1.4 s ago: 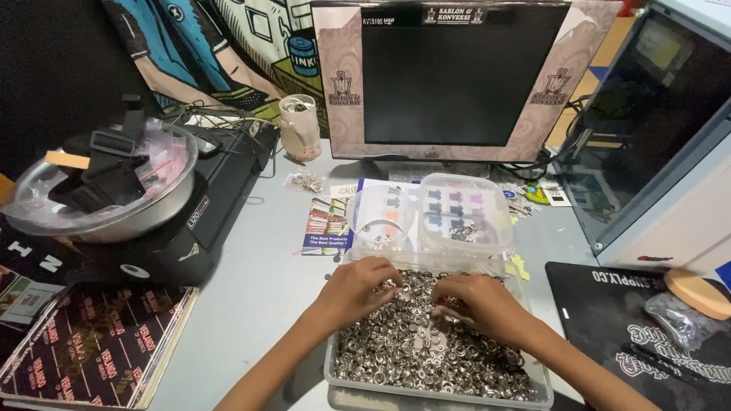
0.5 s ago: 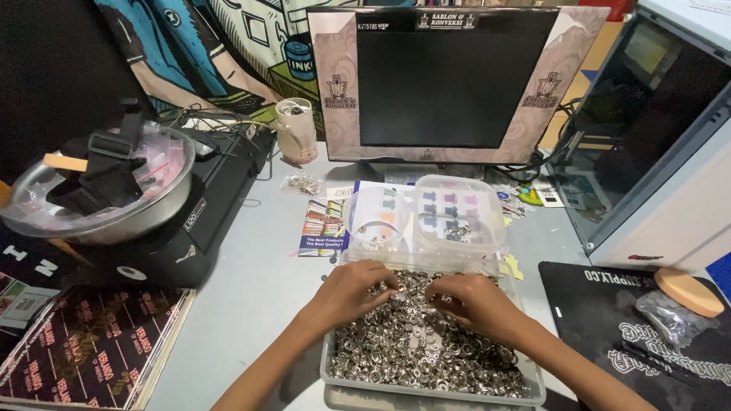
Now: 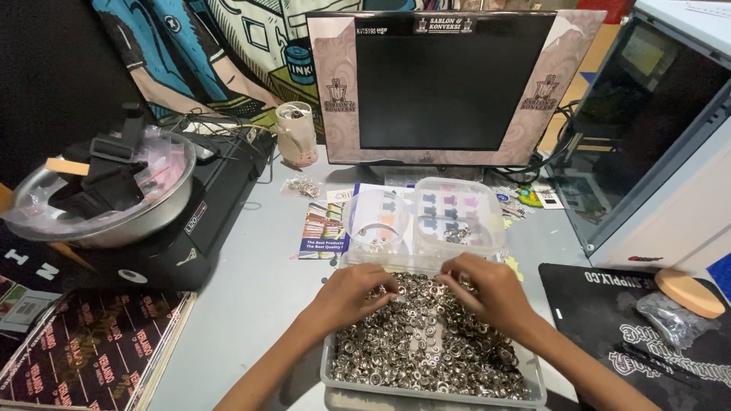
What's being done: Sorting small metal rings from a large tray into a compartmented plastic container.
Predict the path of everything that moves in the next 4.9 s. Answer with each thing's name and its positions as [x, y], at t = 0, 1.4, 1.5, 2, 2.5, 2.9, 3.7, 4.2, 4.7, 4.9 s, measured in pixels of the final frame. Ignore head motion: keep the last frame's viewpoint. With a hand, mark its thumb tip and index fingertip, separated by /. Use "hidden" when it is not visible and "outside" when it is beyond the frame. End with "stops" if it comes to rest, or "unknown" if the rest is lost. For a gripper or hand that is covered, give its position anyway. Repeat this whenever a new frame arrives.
left hand: [390, 299]/[393, 295] [411, 343]/[421, 319] [410, 324]/[421, 301] [405, 300]/[411, 297] [418, 306]/[414, 292] [420, 303]/[418, 291] [414, 322]/[424, 309] [409, 329]/[412, 321] [415, 309]/[420, 302] [419, 303]/[422, 292]
right hand: [446, 277]/[441, 274] [432, 332]/[409, 319] [434, 318]/[418, 301] [436, 320]/[423, 304] [434, 307]/[429, 307] [430, 305]/[421, 292] [450, 269]/[445, 239] [437, 306]/[431, 282] [422, 325]/[415, 316] [424, 313]/[419, 304]

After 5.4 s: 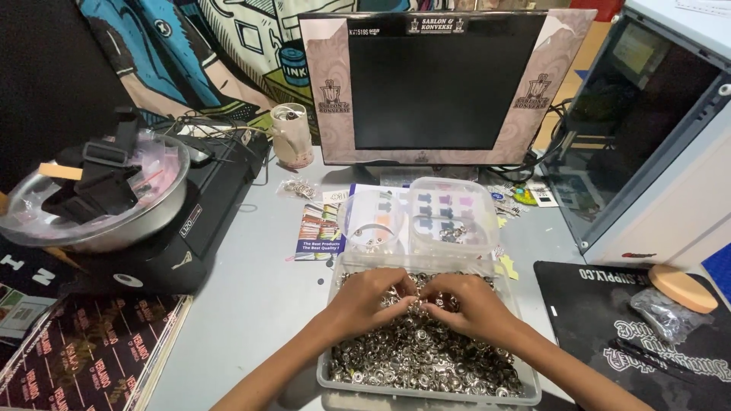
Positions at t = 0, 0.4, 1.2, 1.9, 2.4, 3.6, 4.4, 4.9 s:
left hand: [414, 302]/[412, 295] [413, 305]/[406, 288] [409, 349]/[406, 320] [392, 314]/[392, 305] [419, 314]/[420, 291] [382, 282]/[388, 275] [409, 353]/[375, 292] [407, 386]/[391, 336]
right hand: [423, 308]/[418, 301] [428, 309]/[409, 293] [442, 275]/[445, 227] [449, 301]/[444, 294] [421, 310]/[428, 297] [442, 276]/[434, 257] [441, 333]/[444, 307] [420, 355]/[434, 344]

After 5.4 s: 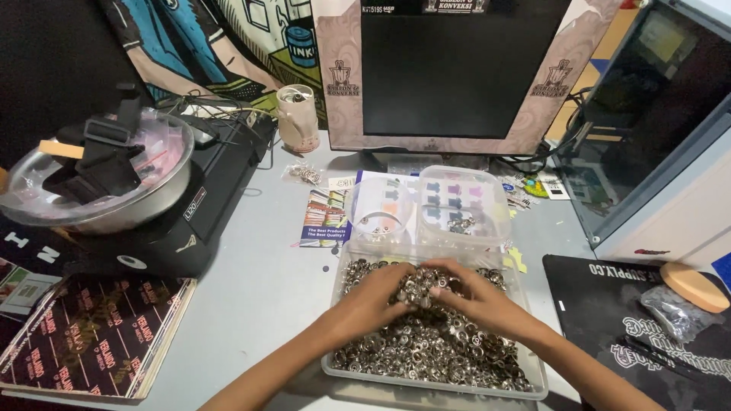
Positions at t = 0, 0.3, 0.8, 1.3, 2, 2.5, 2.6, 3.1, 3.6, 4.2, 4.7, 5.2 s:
small metal ring: hidden hidden hidden hidden [418, 276] [427, 295] [430, 295] [427, 294] [379, 229] hidden hidden hidden
left hand: [408, 311]/[417, 282] [391, 288]/[407, 266] [409, 307]/[418, 299] [408, 318]/[420, 308] [414, 284]/[420, 257] [425, 303]/[429, 286] [425, 304]/[431, 286] [423, 298]/[426, 289] [375, 233]/[381, 228] [420, 290]/[427, 277] [422, 300]/[431, 284] [422, 304]/[429, 285]
right hand: [432, 293]/[420, 264] [457, 289]/[435, 272] [453, 292]/[439, 279] [450, 293]/[443, 286] [441, 301]/[440, 299] [429, 304]/[423, 298] [432, 303]/[429, 295] [431, 298]/[427, 286] [435, 303]/[436, 299] [432, 299]/[431, 296] [430, 302]/[425, 294] [429, 304]/[423, 293]

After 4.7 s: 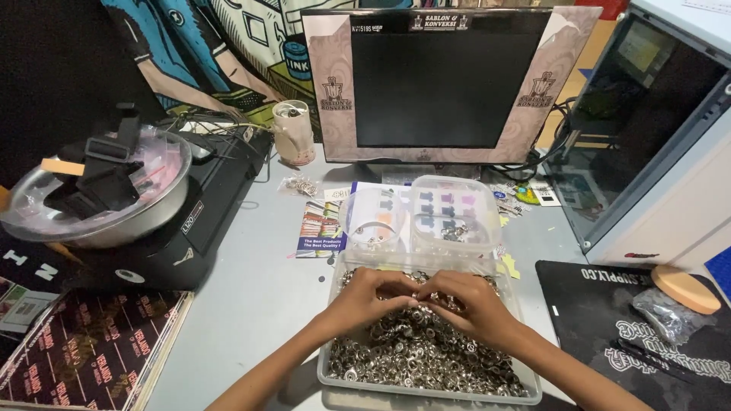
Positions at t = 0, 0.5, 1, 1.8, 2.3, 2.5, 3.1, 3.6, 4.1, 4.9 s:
left hand: [415, 306]/[424, 289] [415, 309]/[422, 291] [415, 300]/[422, 281] [374, 246]/[380, 223] [400, 332]/[419, 302] [405, 322]/[383, 308] [395, 311]/[398, 304] [399, 311]/[404, 298] [410, 299]/[411, 297] [407, 293]/[407, 287]
right hand: [423, 308]/[418, 300] [422, 310]/[416, 298] [429, 297]/[423, 287] [413, 352]/[387, 325] [462, 301]/[449, 284] [457, 294]/[444, 277] [439, 294]/[439, 284] [433, 297]/[426, 291] [425, 305]/[419, 296] [432, 327]/[430, 320]

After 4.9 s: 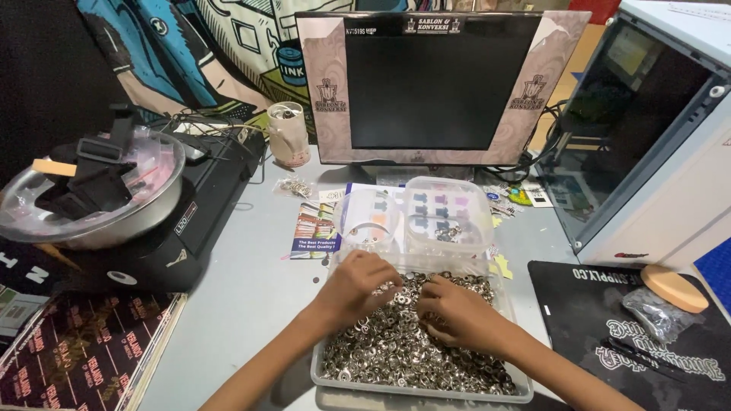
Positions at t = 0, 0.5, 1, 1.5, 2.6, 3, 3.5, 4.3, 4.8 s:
small metal ring: hidden hidden hidden hidden [409, 303] [407, 304] [373, 240] hidden hidden
left hand: [401, 293]/[401, 287] [400, 311]/[405, 303] [402, 293]/[405, 281] [383, 322]/[391, 318] [400, 310]/[411, 301] [401, 310]/[406, 304] [369, 248]/[368, 243] [401, 309]/[409, 290] [406, 314]/[407, 304]
right hand: [426, 327]/[424, 320] [421, 315]/[414, 307] [427, 294]/[412, 280] [427, 295]/[418, 280] [414, 314]/[403, 304] [417, 313]/[408, 310] [410, 327]/[409, 318] [421, 302]/[414, 295] [413, 309]/[406, 306]

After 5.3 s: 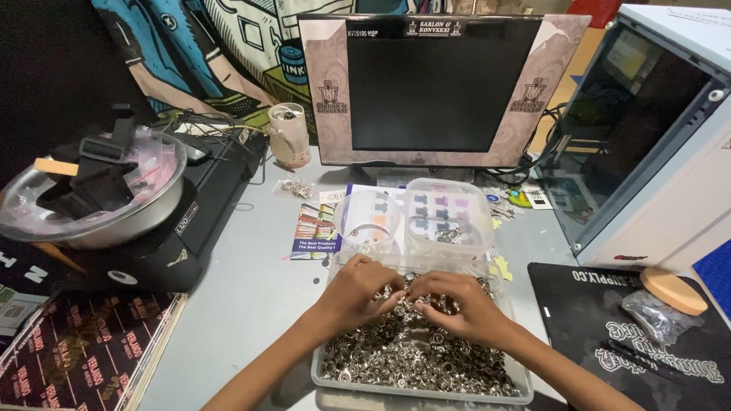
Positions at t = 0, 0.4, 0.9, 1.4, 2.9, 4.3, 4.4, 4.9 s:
left hand: [402, 298]/[401, 292] [396, 308]/[398, 298] [393, 319]/[397, 305] [402, 309]/[404, 302] [405, 370]/[376, 309] [381, 294]/[398, 282] [384, 298]/[400, 284] [397, 299]/[405, 288]
right hand: [420, 306]/[408, 301] [440, 274]/[437, 240] [431, 314]/[428, 315] [416, 308]/[410, 300] [447, 336]/[449, 320] [424, 298]/[416, 290] [412, 319]/[413, 317] [414, 315]/[410, 306]

